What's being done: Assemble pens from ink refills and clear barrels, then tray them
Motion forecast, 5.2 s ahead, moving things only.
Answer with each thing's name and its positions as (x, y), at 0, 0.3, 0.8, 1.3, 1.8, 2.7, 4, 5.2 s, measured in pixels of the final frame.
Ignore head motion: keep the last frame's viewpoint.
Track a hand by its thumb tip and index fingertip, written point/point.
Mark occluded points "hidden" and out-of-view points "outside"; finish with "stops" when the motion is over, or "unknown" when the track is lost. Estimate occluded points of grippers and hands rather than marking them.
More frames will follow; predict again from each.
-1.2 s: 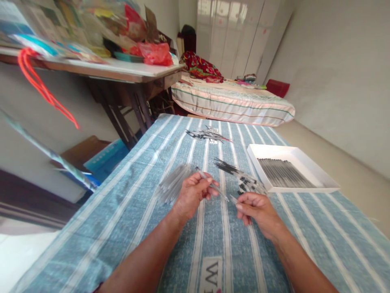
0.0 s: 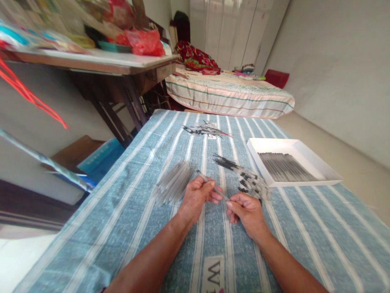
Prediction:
clear pen with black end: (214, 189) (216, 188) (215, 184) (296, 157) (293, 157) (296, 161) hidden hidden
left hand: (217, 183)/(214, 184) (219, 183)/(215, 183) (223, 181)/(218, 183) (207, 177)/(202, 173) (203, 176)/(199, 173) (194, 172)/(191, 170) (197, 186)/(198, 188) (202, 184)/(207, 177)
right hand: (226, 202)/(229, 207) (226, 200)/(229, 205) (226, 199)/(229, 206) (303, 168)/(300, 172) (302, 167)/(300, 170) (303, 164)/(303, 171) (237, 173)/(234, 176) (232, 170)/(230, 173)

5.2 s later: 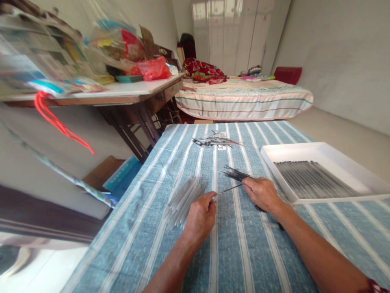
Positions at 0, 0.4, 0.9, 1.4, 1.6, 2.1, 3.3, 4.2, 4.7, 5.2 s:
clear pen barrel: (211, 200) (214, 202) (215, 206) (212, 197) (213, 198) (220, 205) (221, 211) stops
black ink refill: (232, 188) (231, 191) (228, 197) hidden hidden hidden hidden hidden hidden hidden
small black pen end plug: hidden hidden hidden hidden hidden (244, 199) (236, 203) (235, 204) (234, 205) hidden
left hand: (214, 203)/(219, 194) (217, 204)/(221, 197) (222, 209)/(226, 201) (222, 198)/(220, 190) (222, 199)/(220, 191) (229, 207)/(229, 200) (233, 214)/(235, 208) (233, 216)/(238, 212) (230, 216)/(235, 215) (231, 215)/(235, 214)
right hand: (246, 184)/(245, 186) (246, 184)/(244, 187) (240, 189)/(240, 193) (255, 181)/(253, 184) (260, 198)/(260, 201) (244, 204)/(246, 204) (237, 205)/(234, 206) (237, 208)/(234, 206) (234, 207)/(237, 210) (232, 205)/(238, 211)

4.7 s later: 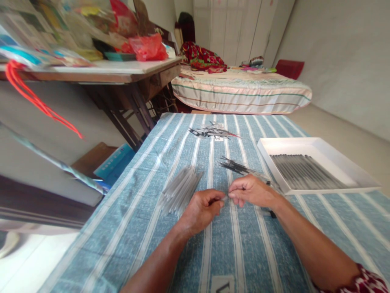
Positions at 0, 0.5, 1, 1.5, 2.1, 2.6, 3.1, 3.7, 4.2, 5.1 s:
small black pen end plug: (229, 194) hidden hidden hidden hidden hidden (226, 191) (219, 183) (200, 176) (201, 175)
clear pen cap: hidden hidden hidden hidden hidden hidden hidden (260, 207) (229, 223) (228, 215)
left hand: (224, 204)/(229, 203) (225, 204)/(228, 202) (224, 203)/(228, 202) (224, 204)/(228, 203) (225, 201)/(227, 199) (224, 204)/(223, 206) (224, 200)/(220, 201) (222, 193)/(218, 197) (210, 181)/(205, 183) (215, 185)/(212, 194)
right hand: (229, 196)/(231, 199) (227, 194)/(232, 199) (225, 194)/(233, 200) (226, 194)/(234, 201) (227, 193)/(235, 201) (225, 196)/(234, 202) (260, 196)/(264, 200) (264, 213)/(267, 218) (229, 230)/(230, 232) (227, 217)/(228, 219)

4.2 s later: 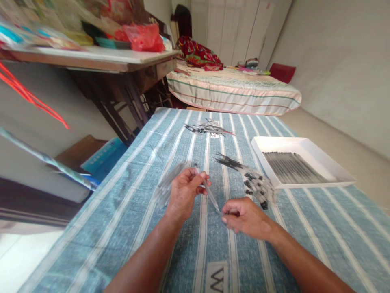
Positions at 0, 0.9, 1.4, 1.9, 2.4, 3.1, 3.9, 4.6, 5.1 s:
clear pen barrel: (208, 190) (211, 189) (213, 189) (216, 184) (307, 157) (305, 161) (305, 162) hidden hidden
small black pen end plug: (197, 169) (197, 168) (200, 169) (205, 170) (296, 145) hidden hidden hidden hidden
clear pen cap: (223, 214) (223, 207) (223, 206) (225, 195) hidden hidden hidden hidden hidden
left hand: (206, 173)/(201, 176) (211, 178)/(208, 187) (214, 179)/(212, 187) (221, 182)/(220, 192) (199, 175)/(194, 170) (199, 178)/(194, 175) (197, 180)/(195, 179) (203, 183)/(200, 183) (202, 184)/(204, 186)
right hand: (224, 221)/(224, 222) (222, 208)/(223, 210) (221, 209)/(223, 211) (225, 196)/(228, 206) (311, 161)/(309, 165) (307, 163)/(307, 169) (312, 164)/(312, 170) (245, 170)/(246, 177) (236, 174)/(234, 172)

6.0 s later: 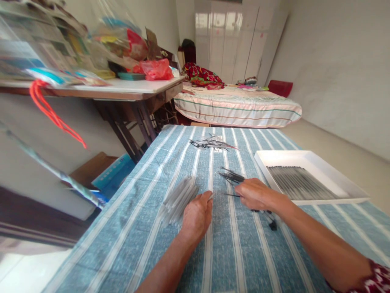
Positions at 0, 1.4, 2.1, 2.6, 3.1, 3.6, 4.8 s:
clear pen barrel: (208, 200) (214, 202) (219, 205) (219, 205) (219, 205) (220, 205) (223, 213)
small black pen end plug: hidden hidden (253, 205) (244, 202) (233, 196) (232, 196) hidden
left hand: (211, 200)/(213, 194) (223, 201)/(223, 196) (226, 206)/(229, 195) (227, 209)/(230, 198) (228, 207)/(231, 196) (229, 207)/(230, 195) (230, 216)/(232, 219)
right hand: (244, 197)/(246, 202) (260, 196)/(261, 198) (256, 209)/(256, 209) (244, 205)/(242, 205) (236, 196)/(232, 195) (234, 197)/(231, 196) (233, 206)/(241, 219)

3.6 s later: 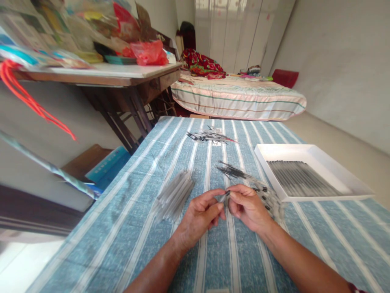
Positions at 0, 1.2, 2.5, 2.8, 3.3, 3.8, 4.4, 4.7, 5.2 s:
clear pen barrel: (215, 203) (218, 210) (218, 210) (218, 210) (219, 208) (219, 207) (205, 194) (207, 196) (211, 195)
small black pen end plug: (228, 193) hidden hidden hidden hidden hidden (210, 183) (196, 180) (189, 182)
clear pen cap: hidden hidden hidden hidden hidden hidden hidden (257, 201) (238, 211)
left hand: (224, 205)/(226, 191) (225, 213)/(228, 216) (225, 214)/(227, 218) (224, 213)/(226, 218) (223, 210)/(227, 216) (219, 210)/(221, 213) (215, 195)/(210, 201) (214, 190)/(209, 192) (207, 187)/(206, 189)
right hand: (231, 194)/(227, 193) (229, 203)/(237, 217) (227, 203)/(232, 211) (226, 204)/(231, 211) (227, 200)/(233, 210) (226, 199)/(234, 211) (259, 205)/(261, 206) (261, 203)/(261, 205) (241, 215)/(245, 218)

